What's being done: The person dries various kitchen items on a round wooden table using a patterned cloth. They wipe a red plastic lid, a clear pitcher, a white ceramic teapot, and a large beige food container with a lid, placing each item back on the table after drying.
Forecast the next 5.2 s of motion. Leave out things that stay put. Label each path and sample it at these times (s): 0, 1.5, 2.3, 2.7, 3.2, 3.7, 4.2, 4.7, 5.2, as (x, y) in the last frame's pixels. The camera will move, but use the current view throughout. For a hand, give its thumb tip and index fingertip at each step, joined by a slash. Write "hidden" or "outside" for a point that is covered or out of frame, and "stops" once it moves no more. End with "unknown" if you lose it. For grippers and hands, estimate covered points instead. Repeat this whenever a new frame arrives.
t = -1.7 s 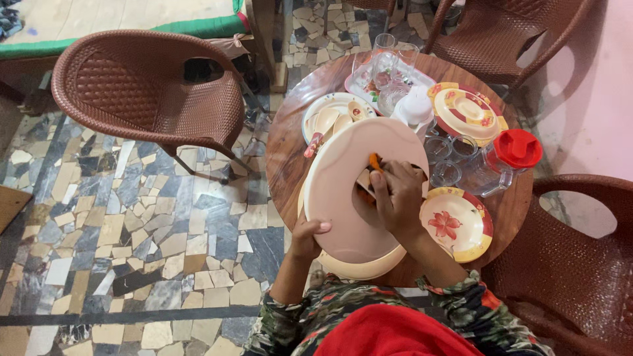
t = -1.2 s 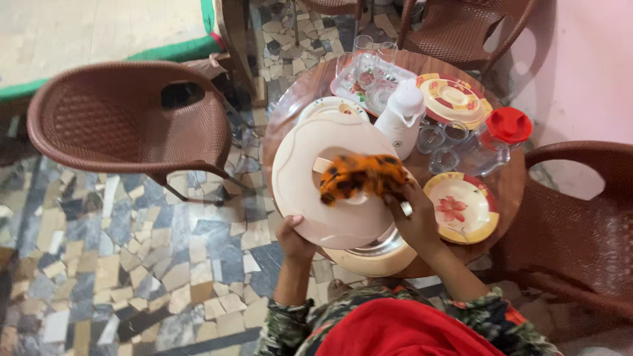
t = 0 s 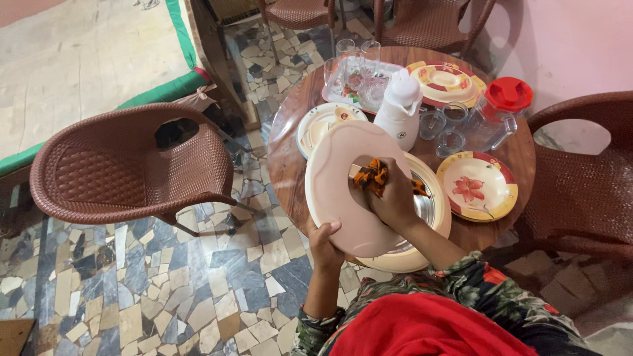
beige container lid: (358, 190) (342, 186) (375, 199) (358, 205) (355, 184) (356, 191) (355, 191) (349, 192) (353, 184)
orange and black patterned cloth: (378, 178) (399, 184) (360, 159) (409, 179) (401, 232) (379, 230) (358, 204) (354, 155) (368, 196)
left hand: (333, 225)/(328, 198) (279, 226)/(293, 199) (317, 222)/(325, 198) (296, 232)/(309, 209) (299, 210)/(310, 195) (317, 234)/(335, 206) (299, 244)/(316, 211) (329, 260)/(333, 224) (322, 236)/(327, 202)
right hand: (365, 183)/(376, 162) (351, 225)/(377, 176) (317, 153)/(322, 136) (378, 162)/(373, 137) (399, 193)/(410, 162) (348, 219)/(345, 206) (338, 269)/(312, 243) (360, 155)/(334, 127) (327, 242)/(309, 211)

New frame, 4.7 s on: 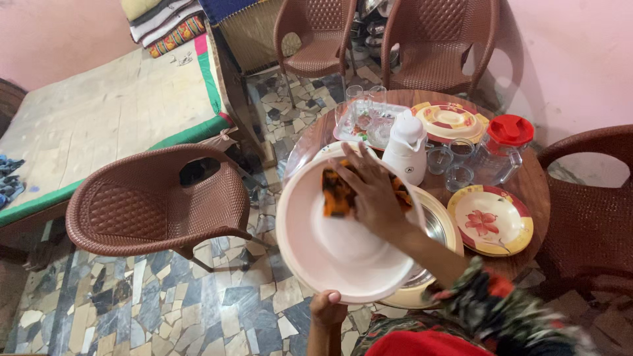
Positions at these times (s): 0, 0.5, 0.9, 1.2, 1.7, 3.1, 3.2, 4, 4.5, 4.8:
beige container lid: (350, 225) (352, 217) (377, 241) (402, 242) (415, 252) (387, 249) (399, 255) (361, 238) (305, 256) (315, 284)
orange and black patterned cloth: (348, 190) (363, 228) (358, 187) (380, 209) (418, 202) (425, 193) (409, 210) (351, 202) (299, 282) (291, 250)
left hand: (331, 294)/(336, 258) (322, 270)/(329, 236) (363, 302)/(368, 269) (379, 305)/(382, 270) (390, 330)/(396, 293) (351, 299)/(354, 252) (365, 312)/(366, 256) (320, 281)/(326, 249) (277, 283)/(288, 269) (277, 314)/(285, 293)
right hand: (354, 190)/(329, 165) (325, 274)/(308, 244) (362, 185)/(353, 171) (341, 272)/(334, 258) (348, 244)/(354, 244) (356, 172)/(359, 177) (343, 218)/(345, 218) (336, 225)/(336, 184) (298, 305)/(290, 297) (285, 255)/(281, 248)

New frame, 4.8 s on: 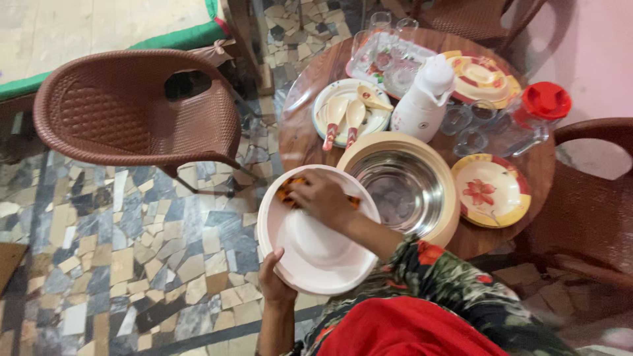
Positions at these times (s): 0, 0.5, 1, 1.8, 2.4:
beige container lid: (318, 229) (282, 206) (290, 183) (300, 174) (303, 164)
orange and black patterned cloth: (302, 192) (315, 223) (403, 197) (408, 188) (388, 191)
beige food container with steel lining: (398, 192) (398, 192) (392, 186) (397, 177) (393, 175)
left hand: (278, 252)/(286, 232) (253, 232)/(253, 213) (276, 205)/(278, 193) (290, 205)/(295, 206) (350, 204)/(329, 182)
right hand: (294, 196)/(291, 189) (318, 232)/(312, 215) (407, 191)/(412, 179) (422, 174)/(431, 164) (363, 201)/(361, 189)

